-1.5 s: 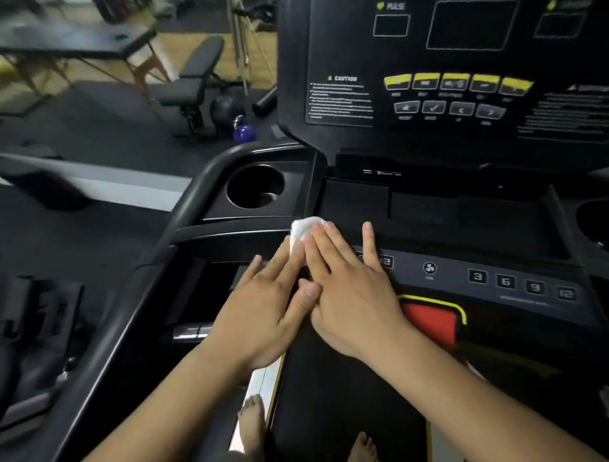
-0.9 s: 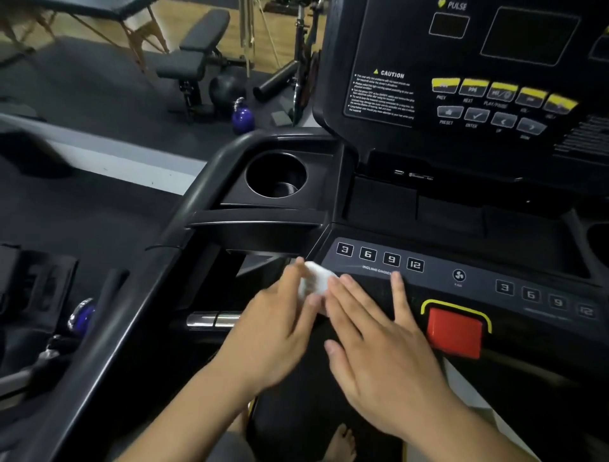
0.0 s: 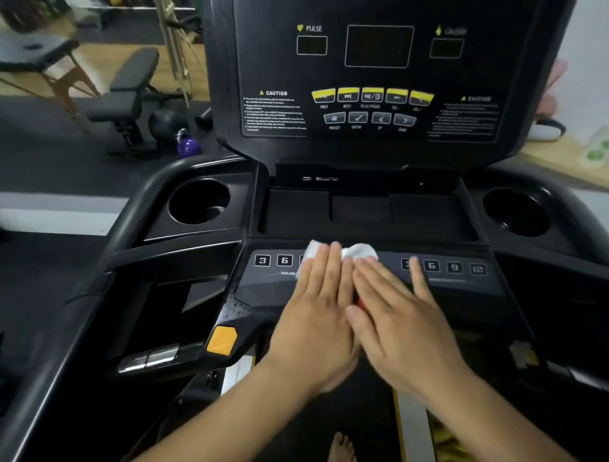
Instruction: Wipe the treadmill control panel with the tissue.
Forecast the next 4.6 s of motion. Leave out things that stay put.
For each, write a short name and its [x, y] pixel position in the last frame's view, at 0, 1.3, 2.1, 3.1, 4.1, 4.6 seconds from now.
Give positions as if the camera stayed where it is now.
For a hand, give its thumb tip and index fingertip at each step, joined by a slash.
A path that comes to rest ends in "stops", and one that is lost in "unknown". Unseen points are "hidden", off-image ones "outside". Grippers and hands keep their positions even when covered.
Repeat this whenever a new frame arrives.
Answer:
white tissue: [339, 255] [508, 270] [418, 252] [254, 240] [306, 302] [366, 271]
left hand: [360, 313]/[345, 259] [505, 348]/[512, 285] [406, 311]/[392, 267] [242, 280]/[255, 245] [294, 348]/[280, 300] [353, 344]/[343, 279]
right hand: [351, 300]/[354, 271] [498, 294]/[489, 257] [412, 282]/[420, 260] [255, 287]/[271, 254] [318, 338]/[319, 304] [364, 315]/[366, 285]

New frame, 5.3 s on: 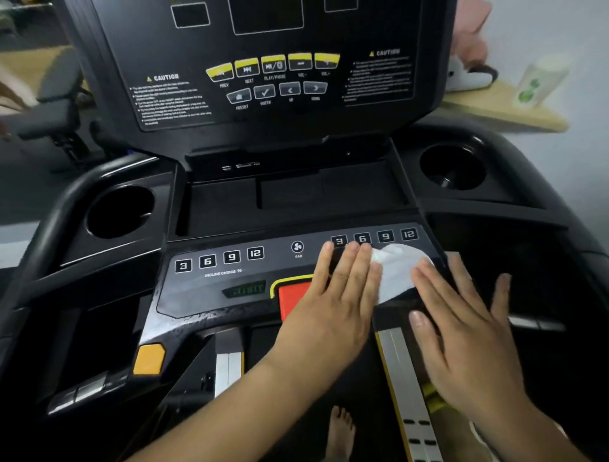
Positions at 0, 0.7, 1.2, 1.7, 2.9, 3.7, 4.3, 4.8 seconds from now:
white tissue: [396, 269] [384, 265] [249, 233] [134, 302] [426, 248] [407, 287] [351, 246] [162, 259]
left hand: [364, 302]/[373, 249] [386, 338]/[364, 263] [250, 289]/[239, 249] [140, 333]/[162, 338] [409, 302]/[403, 253] [374, 331]/[368, 285] [339, 290]/[319, 242] [151, 306]/[168, 277]
right hand: [418, 306]/[419, 270] [396, 300]/[394, 271] [240, 273]/[248, 239] [123, 340]/[139, 292] [440, 292]/[440, 255] [408, 332]/[407, 290] [340, 289]/[344, 246] [152, 308]/[160, 261]

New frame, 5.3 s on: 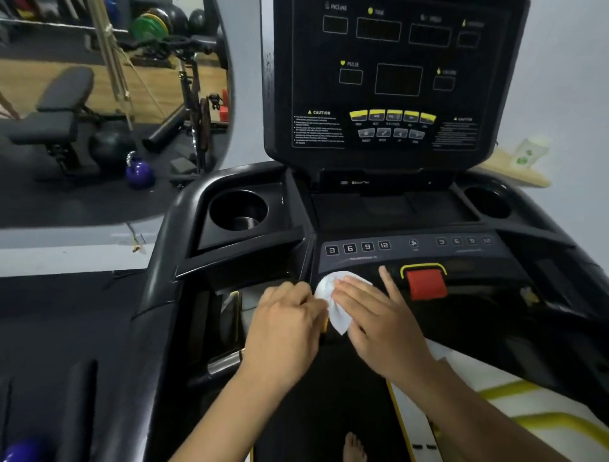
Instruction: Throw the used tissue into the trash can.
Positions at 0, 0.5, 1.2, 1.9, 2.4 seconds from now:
white tissue: [338, 296] [515, 335] hidden hidden hidden
left hand: [318, 315]/[320, 314] [525, 332]/[524, 336] unknown
right hand: [359, 316]/[336, 293] [570, 324]/[535, 334] unknown

